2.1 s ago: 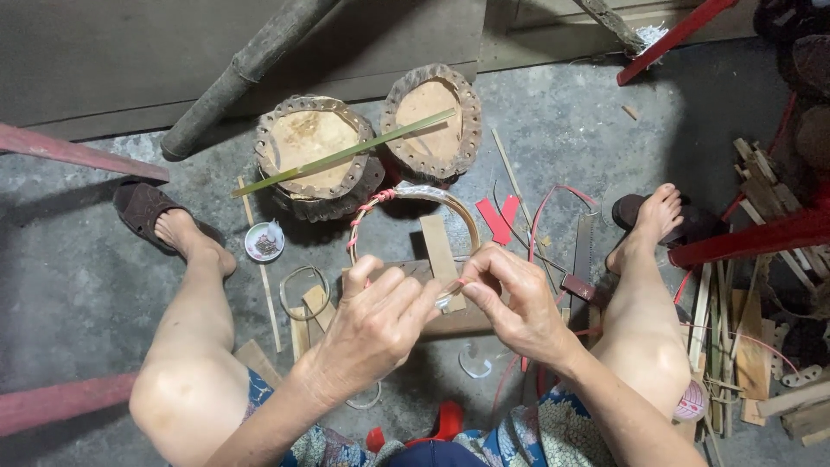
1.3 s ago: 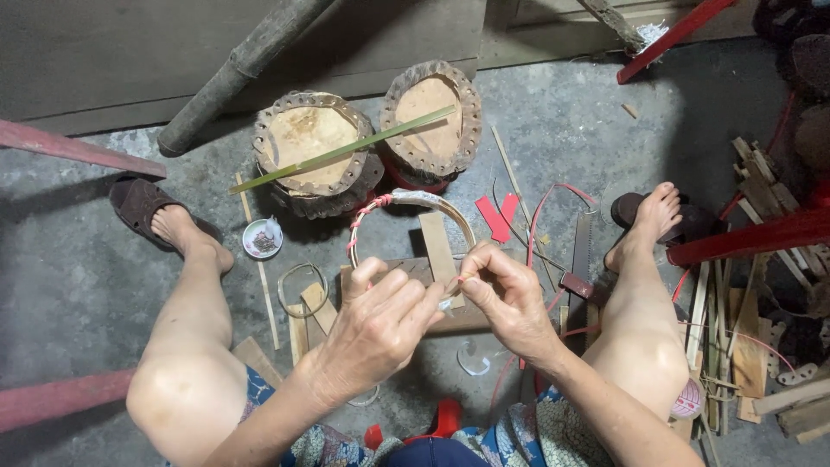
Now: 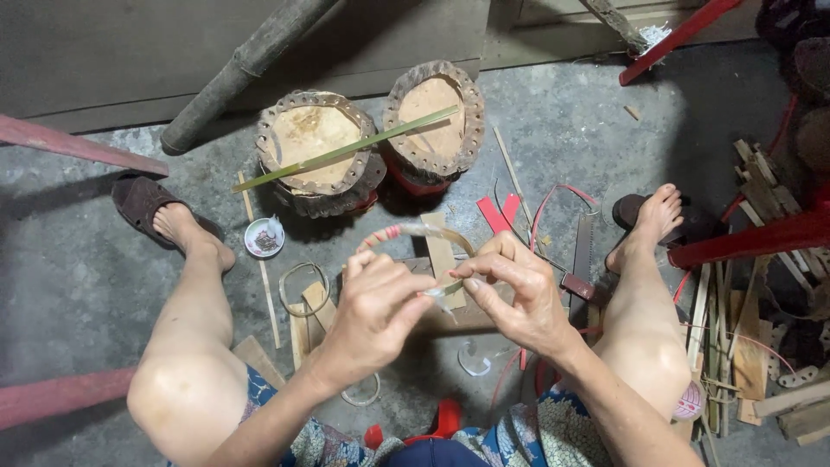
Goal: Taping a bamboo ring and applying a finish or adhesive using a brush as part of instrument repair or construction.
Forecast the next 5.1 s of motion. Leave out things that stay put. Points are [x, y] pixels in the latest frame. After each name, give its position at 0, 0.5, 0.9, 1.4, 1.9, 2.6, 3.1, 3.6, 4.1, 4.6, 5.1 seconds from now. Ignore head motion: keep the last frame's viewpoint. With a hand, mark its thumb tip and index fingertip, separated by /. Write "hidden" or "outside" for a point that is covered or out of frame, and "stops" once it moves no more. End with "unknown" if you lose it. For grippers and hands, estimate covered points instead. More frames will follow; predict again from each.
bamboo ring wrapped with pink strip: [418, 262] [421, 256] [426, 254] [433, 273] [444, 285] [460, 251] [467, 245] [515, 313] [454, 261] [437, 247] [495, 237]
left hand: [431, 295]/[441, 294] [429, 285]/[437, 276] [425, 279]/[433, 269] [410, 267]/[424, 260] [418, 263]/[435, 265] [444, 276]/[449, 276] [457, 274]/[460, 273] [486, 304]/[499, 310] [459, 302]/[465, 294] [448, 307]/[466, 294] [459, 311]/[444, 267]
right hand: [469, 284]/[457, 274] [492, 260]/[491, 268] [449, 288]/[460, 303] [439, 308]/[455, 322] [507, 242]/[478, 242] [535, 236]/[538, 238] [489, 264]/[489, 275] [482, 279]/[490, 281] [490, 293]/[475, 288] [469, 300]/[472, 278] [479, 298]/[482, 298]

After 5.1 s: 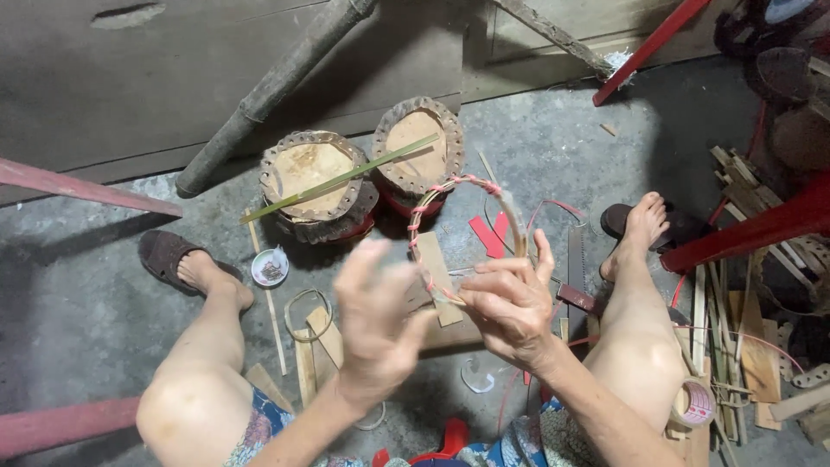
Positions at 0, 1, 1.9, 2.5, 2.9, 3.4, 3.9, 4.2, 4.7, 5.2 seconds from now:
bamboo ring wrapped with pink strip: [467, 241] [442, 258] [439, 267] [437, 266] [441, 267] [427, 276] [427, 278] [437, 280] [434, 283] [438, 276]
left hand: [435, 309]/[416, 266] [416, 307]/[420, 304] [419, 301]/[423, 302] [425, 314]/[430, 312] [421, 310]/[426, 309] [429, 295]/[425, 300] [403, 277]/[411, 290] [408, 289]/[414, 301] [409, 282]/[420, 292] [405, 288]/[415, 300]
right hand: [456, 298]/[459, 298] [461, 310]/[444, 310] [451, 324]/[437, 327] [426, 325]/[445, 323] [429, 318]/[443, 322] [446, 320]/[444, 320] [437, 321]/[426, 319] [441, 325]/[433, 330] [428, 316]/[420, 320] [434, 326]/[429, 325]

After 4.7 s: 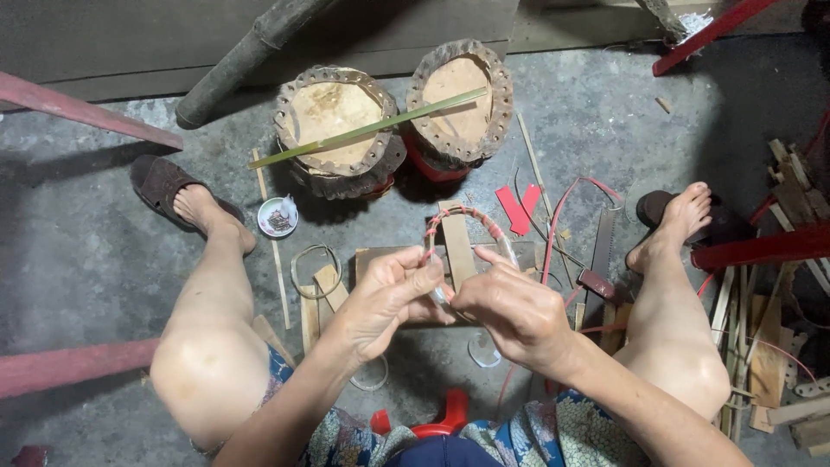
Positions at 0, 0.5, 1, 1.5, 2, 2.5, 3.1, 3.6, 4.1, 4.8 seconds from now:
bamboo ring wrapped with pink strip: [469, 265] [477, 259] [478, 264] [474, 279] [467, 274] [467, 261] [457, 241] [454, 239] [467, 265] [489, 282]
left hand: [442, 261]/[449, 271] [439, 268]/[445, 280] [439, 266]/[445, 285] [444, 275]/[459, 278] [442, 257]/[451, 266] [436, 250]/[447, 260] [426, 238]/[435, 250] [422, 240]/[431, 252] [434, 246]/[446, 262] [447, 258]/[463, 279]
right hand: [462, 301]/[452, 304] [467, 313]/[463, 312] [470, 319]/[462, 324] [466, 336]/[460, 333] [458, 299]/[451, 302] [457, 299]/[454, 296] [461, 286]/[457, 266] [457, 282]/[451, 272] [474, 303]/[471, 297] [467, 320]/[459, 324]

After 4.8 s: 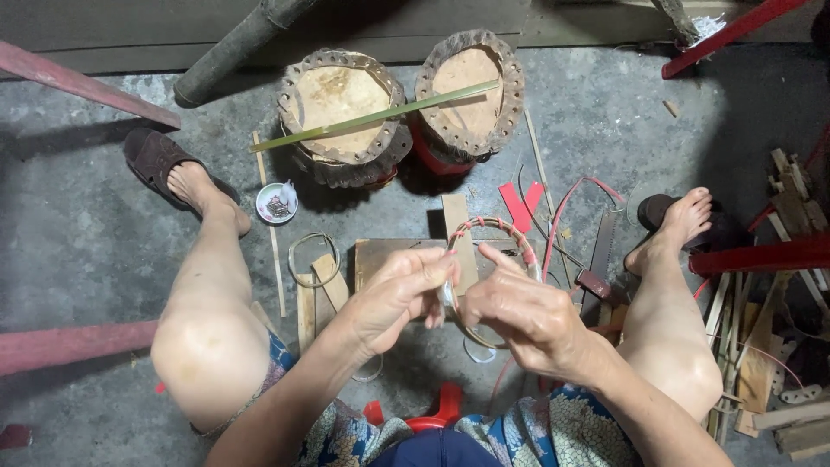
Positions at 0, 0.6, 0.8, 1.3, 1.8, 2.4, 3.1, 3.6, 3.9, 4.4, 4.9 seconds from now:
bamboo ring wrapped with pink strip: [493, 280] [480, 282] [475, 255] [466, 251] [472, 266] [484, 234] [495, 249] [472, 232] [451, 224] [443, 241] [465, 276]
left hand: [450, 254]/[464, 276] [445, 248]/[461, 266] [426, 231]/[440, 251] [429, 229]/[442, 257] [461, 273]/[470, 261] [456, 285]/[440, 264] [461, 294]/[454, 270] [451, 266]/[442, 267] [436, 258]/[424, 262] [421, 239]/[427, 254] [475, 287]/[468, 278]
right hand: [471, 318]/[462, 322] [467, 317]/[465, 310] [462, 312]/[459, 282] [474, 284]/[471, 266] [490, 269]/[480, 255] [492, 287]/[493, 283] [507, 279]/[502, 258] [485, 257]/[482, 264] [478, 278]/[470, 282] [450, 292]/[459, 273] [476, 296]/[485, 293]

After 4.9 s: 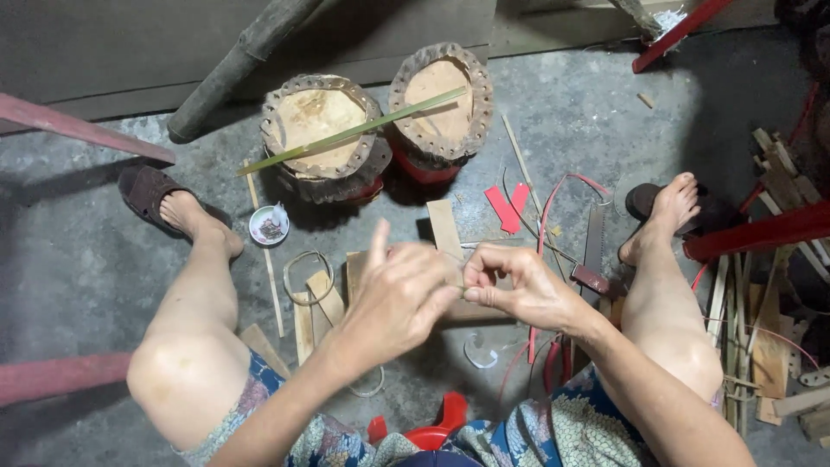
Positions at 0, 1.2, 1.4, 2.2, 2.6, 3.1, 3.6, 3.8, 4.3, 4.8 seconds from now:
bamboo ring wrapped with pink strip: [450, 279] [452, 227] [458, 228] [495, 267] [508, 267] [509, 265] [501, 248] [498, 246] [502, 248] [505, 248]
left hand: [457, 287]/[453, 280] [466, 234]/[466, 233] [459, 232]/[455, 235] [449, 287]/[464, 265] [456, 303]/[465, 292] [462, 309]/[461, 312] [467, 312]/[474, 295] [462, 311]/[469, 298] [472, 306]/[476, 298] [465, 305]/[476, 288]
right hand: [463, 297]/[472, 294] [473, 243]/[478, 251] [469, 264]/[477, 266] [482, 333]/[475, 328] [483, 323]/[489, 323] [487, 329]/[491, 326] [486, 308]/[487, 306] [487, 315]/[493, 314] [484, 308]/[497, 312] [524, 303]/[516, 292]

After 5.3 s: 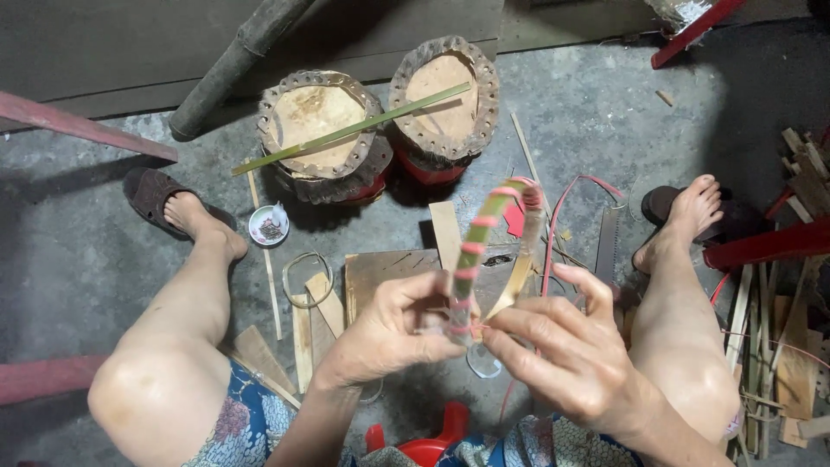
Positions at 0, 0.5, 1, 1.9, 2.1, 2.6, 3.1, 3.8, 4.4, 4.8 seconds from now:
bamboo ring wrapped with pink strip: [497, 261] [511, 266] [500, 238] [500, 241] [505, 243] [509, 243] [499, 241] [494, 233] [490, 225] [504, 229]
left hand: [461, 352]/[471, 304] [447, 316]/[463, 305] [444, 305]/[451, 295] [452, 309]/[461, 297] [459, 312]/[466, 301] [461, 316]/[467, 300] [470, 307]/[477, 293] [470, 304]/[477, 284] [459, 297]/[468, 275] [466, 301]/[475, 282]
right hand: [493, 337]/[486, 335] [490, 339]/[476, 328] [529, 309]/[509, 276] [508, 327]/[495, 310] [505, 326]/[494, 316] [501, 313]/[491, 300] [495, 314]/[485, 295] [490, 306]/[487, 297] [481, 313]/[485, 296] [492, 309]/[489, 299]

